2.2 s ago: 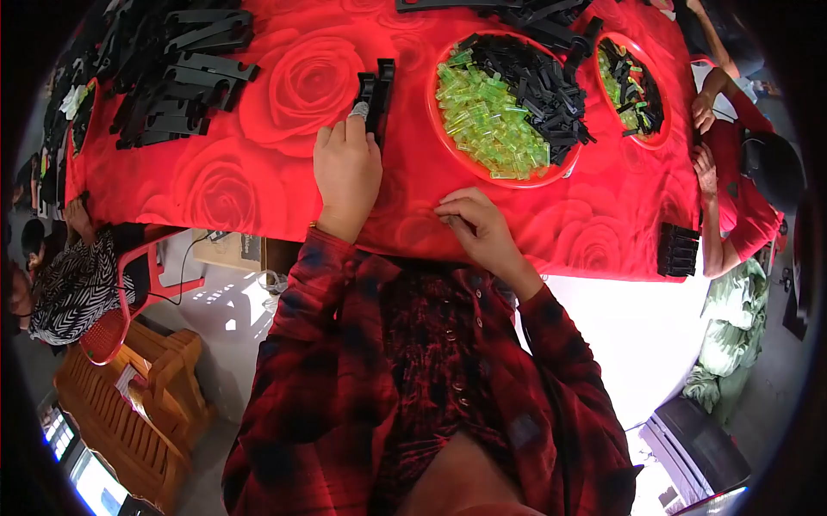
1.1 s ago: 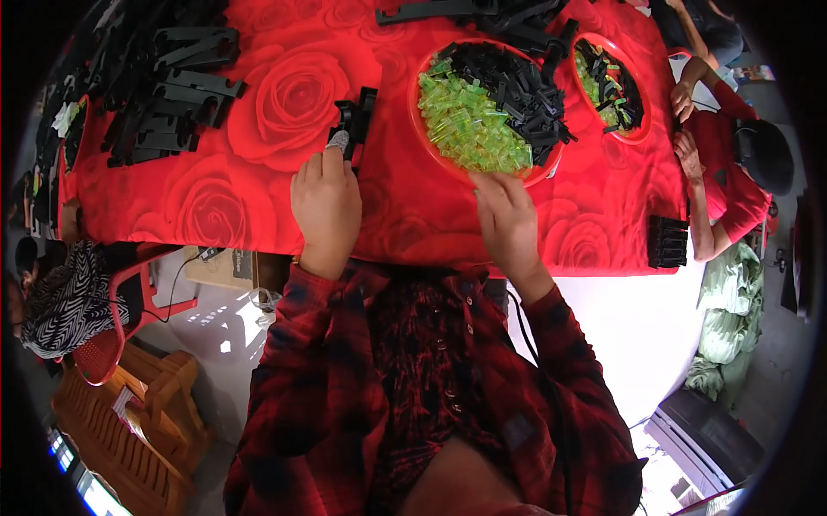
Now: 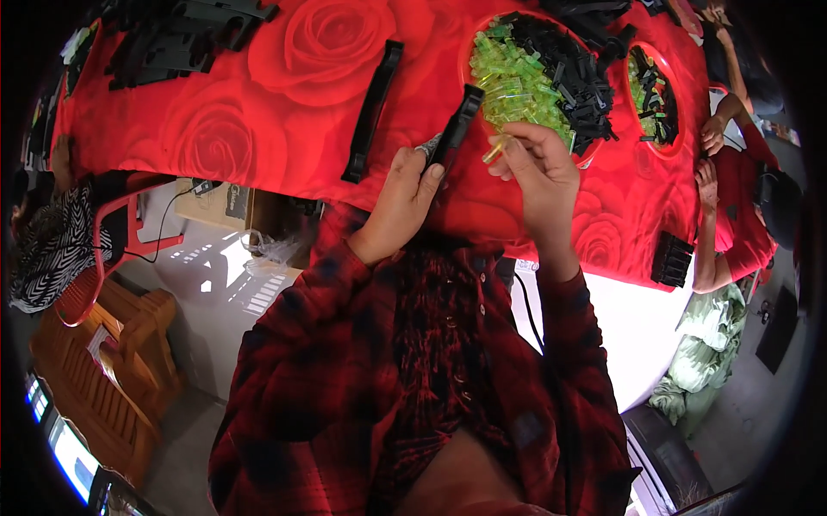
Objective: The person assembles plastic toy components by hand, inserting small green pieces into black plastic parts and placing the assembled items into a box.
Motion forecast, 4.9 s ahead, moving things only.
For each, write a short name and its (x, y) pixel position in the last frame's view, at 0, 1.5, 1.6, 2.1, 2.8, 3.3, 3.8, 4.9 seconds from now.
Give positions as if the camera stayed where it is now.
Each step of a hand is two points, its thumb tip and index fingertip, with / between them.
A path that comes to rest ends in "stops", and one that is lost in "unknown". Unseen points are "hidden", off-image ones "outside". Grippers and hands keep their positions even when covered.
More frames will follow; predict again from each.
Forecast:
small translucent green vial: (495, 151) (443, 167) (443, 166) hidden hidden hidden hidden hidden
left hand: (437, 167)/(432, 155) (456, 192)/(446, 145) (455, 190)/(449, 141) (450, 165)/(452, 142) (452, 155)/(450, 153) (451, 162)/(452, 151) (451, 173)/(454, 150) (449, 175)/(449, 148)
right hand: (510, 143)/(508, 126) (454, 154)/(455, 146) (456, 156)/(454, 145) (455, 172)/(452, 151) (475, 159)/(464, 140) (484, 155)/(489, 130) (457, 160)/(462, 155) (459, 169)/(456, 161)

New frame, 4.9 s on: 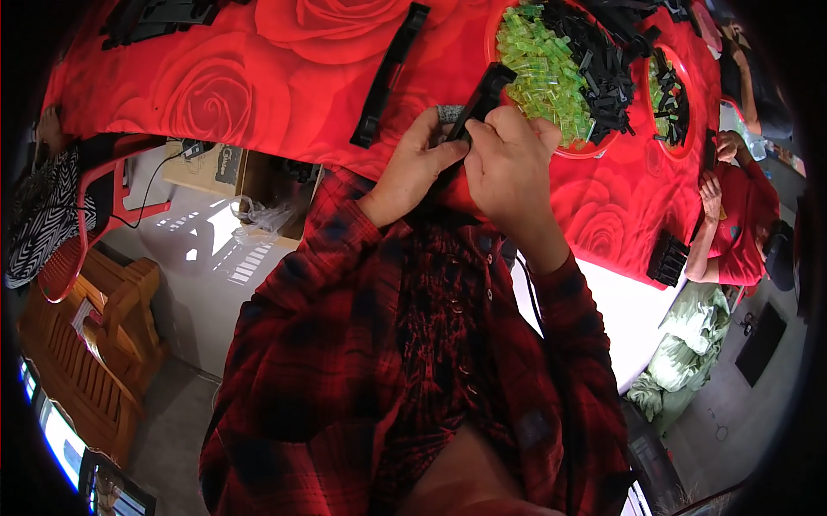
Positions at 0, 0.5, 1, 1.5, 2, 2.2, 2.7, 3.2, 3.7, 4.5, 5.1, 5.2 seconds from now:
long black plastic housing: (467, 125) (471, 126) (468, 127) (467, 130) (467, 127) (467, 127) (467, 126) (464, 129) (464, 128) (472, 132) (483, 139) (484, 140)
small translucent green vial: hidden hidden hidden hidden hidden hidden (471, 128) (467, 134) (469, 134) (473, 135) (486, 143) (486, 144)
left hand: (464, 147)/(465, 120) (470, 135)/(468, 125) (466, 144)/(466, 124) (469, 152)/(473, 126) (469, 156)/(473, 119) (460, 147)/(467, 119) (451, 136)/(466, 113) (452, 141)/(464, 114) (466, 132)/(469, 118) (472, 138)/(470, 135) (480, 154)/(473, 150) (480, 155)/(472, 151)
right hand: (478, 142)/(475, 133) (512, 138)/(499, 113) (479, 142)/(480, 126) (477, 142)/(479, 129) (481, 134)/(485, 121) (478, 134)/(483, 123) (484, 117)/(485, 108) (480, 122)/(479, 117) (482, 141)/(477, 125) (535, 121)/(543, 93) (503, 110)/(499, 92) (503, 110)/(500, 91)

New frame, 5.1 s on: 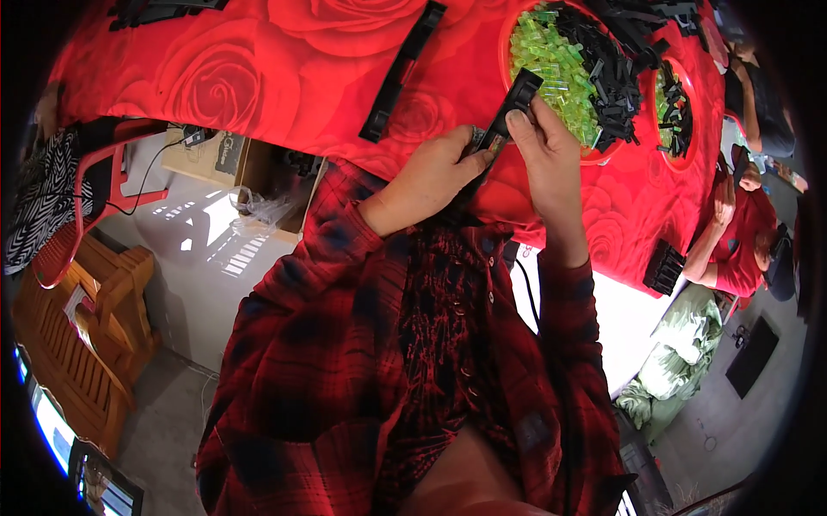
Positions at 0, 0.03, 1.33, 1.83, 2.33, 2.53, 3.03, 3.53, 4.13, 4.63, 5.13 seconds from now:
long black plastic housing: (492, 141) (492, 141) (492, 141) (479, 144) (522, 135) (535, 106) (501, 102) (500, 115) (506, 121) (487, 121) (483, 115)
small translucent green vial: (495, 144) (495, 145) hidden hidden hidden (530, 111) hidden hidden (501, 119) (485, 121) hidden
left hand: (487, 155)/(480, 151) (488, 156)/(479, 152) (494, 149)/(478, 141) (475, 141)/(471, 129) (528, 144)/(557, 96) (483, 90)/(457, 56) (496, 104)/(506, 114) (487, 119)/(486, 117) (486, 113)/(502, 126) (470, 112)/(492, 122) (462, 116)/(483, 113)
right hand: (514, 113)/(510, 95) (515, 113)/(511, 94) (535, 112)/(522, 123) (560, 132)/(547, 113) (527, 184)/(527, 167) (538, 167)/(527, 154) (497, 160)/(490, 149) (465, 182)/(467, 163) (479, 177)/(471, 169) (472, 186)/(475, 176) (479, 127)/(501, 106)

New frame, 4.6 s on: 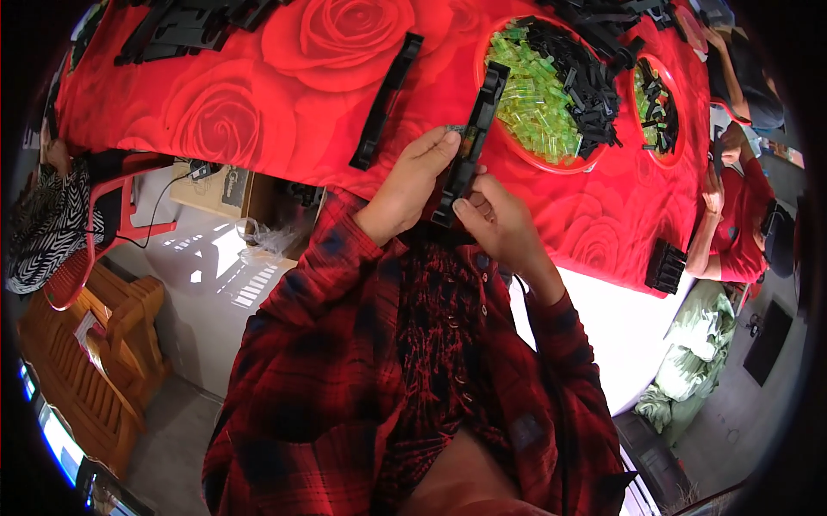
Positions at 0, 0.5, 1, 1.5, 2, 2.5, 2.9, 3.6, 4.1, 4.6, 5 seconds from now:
long black plastic housing: (470, 142) (466, 136) (463, 139) (461, 138) (466, 151) (513, 121) (460, 121) (463, 139) (462, 140) (463, 141) (474, 143)
small translucent green vial: (468, 142) hidden hidden hidden hidden (518, 122) (462, 122) (463, 142) (465, 143) (467, 142) (477, 145)
small black plastic clip: hidden hidden hidden hidden hidden hidden hidden hidden hidden (599, 120) (522, 114)
left hand: (453, 134)/(475, 142) (446, 139)/(466, 135) (447, 144)/(456, 122) (448, 146)/(455, 121) (451, 148)/(466, 133) (448, 144)/(475, 123) (437, 119)/(470, 118) (438, 127)/(471, 125) (440, 126)/(470, 130) (441, 127)/(473, 122) (454, 137)/(484, 127)
right hand: (461, 205)/(464, 195) (463, 148)/(482, 126) (453, 145)/(472, 136) (460, 137)/(475, 141) (479, 143)/(504, 122) (574, 153)/(557, 146) (511, 166)/(493, 163) (589, 101)/(594, 93) (576, 106)/(584, 102) (591, 107)/(595, 107) (535, 126)/(530, 118)

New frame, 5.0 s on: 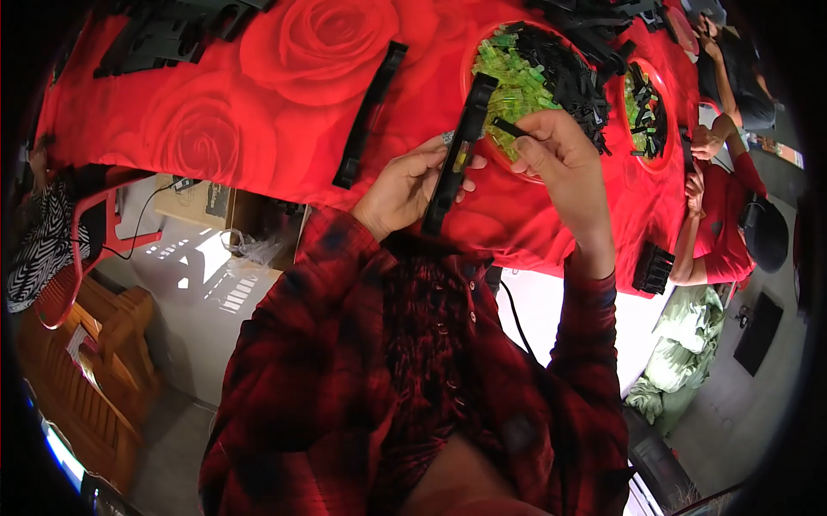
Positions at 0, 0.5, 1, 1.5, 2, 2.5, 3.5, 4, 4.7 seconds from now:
long black plastic housing: (459, 155) (466, 159) (466, 162) (464, 167) (463, 167) (464, 170) (471, 167) (473, 167) (472, 159)
small black plastic clip: (509, 128) (498, 135) (472, 163) (467, 165) hidden hidden hidden hidden hidden
left hand: (438, 149)/(468, 138) (446, 149)/(474, 144) (447, 153)/(470, 148) (450, 154)/(471, 149) (449, 154)/(472, 149) (450, 153)/(473, 152) (477, 172)/(480, 167) (475, 174)/(482, 158) (472, 167)/(470, 163)
right hand: (522, 141)/(517, 132) (509, 139)/(500, 132) (489, 155)/(486, 148) (482, 156)/(483, 160) (478, 153)/(481, 153) (479, 156)/(482, 147) (498, 164)/(489, 141) (505, 162)/(487, 140) (525, 156)/(511, 128)

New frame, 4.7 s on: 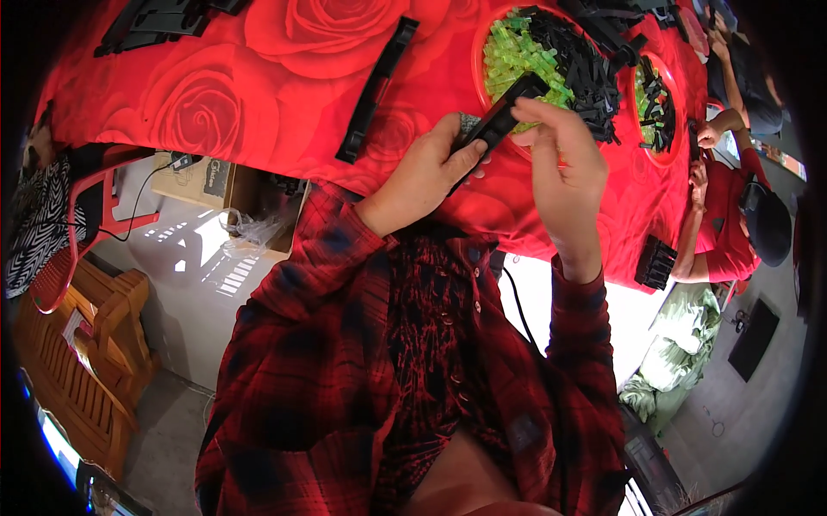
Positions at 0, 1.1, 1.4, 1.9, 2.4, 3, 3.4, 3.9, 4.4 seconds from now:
long black plastic housing: (481, 139) (465, 140) (465, 146) (450, 143) (462, 150) (458, 99) (455, 105) (466, 133) (471, 149)
left hand: (481, 147)/(479, 143) (464, 148)/(463, 144) (468, 154)/(464, 150) (458, 142)/(459, 144) (452, 153)/(456, 140) (442, 118)/(427, 96) (452, 116)/(461, 116) (456, 141)/(450, 148) (462, 154)/(464, 167)
right hand: (537, 136)/(524, 107) (511, 98)/(516, 64) (511, 107)/(516, 73) (527, 126)/(532, 101) (500, 186)/(488, 180) (499, 164)/(488, 152) (468, 176)/(465, 160) (511, 126)/(514, 104) (520, 98)/(511, 84)

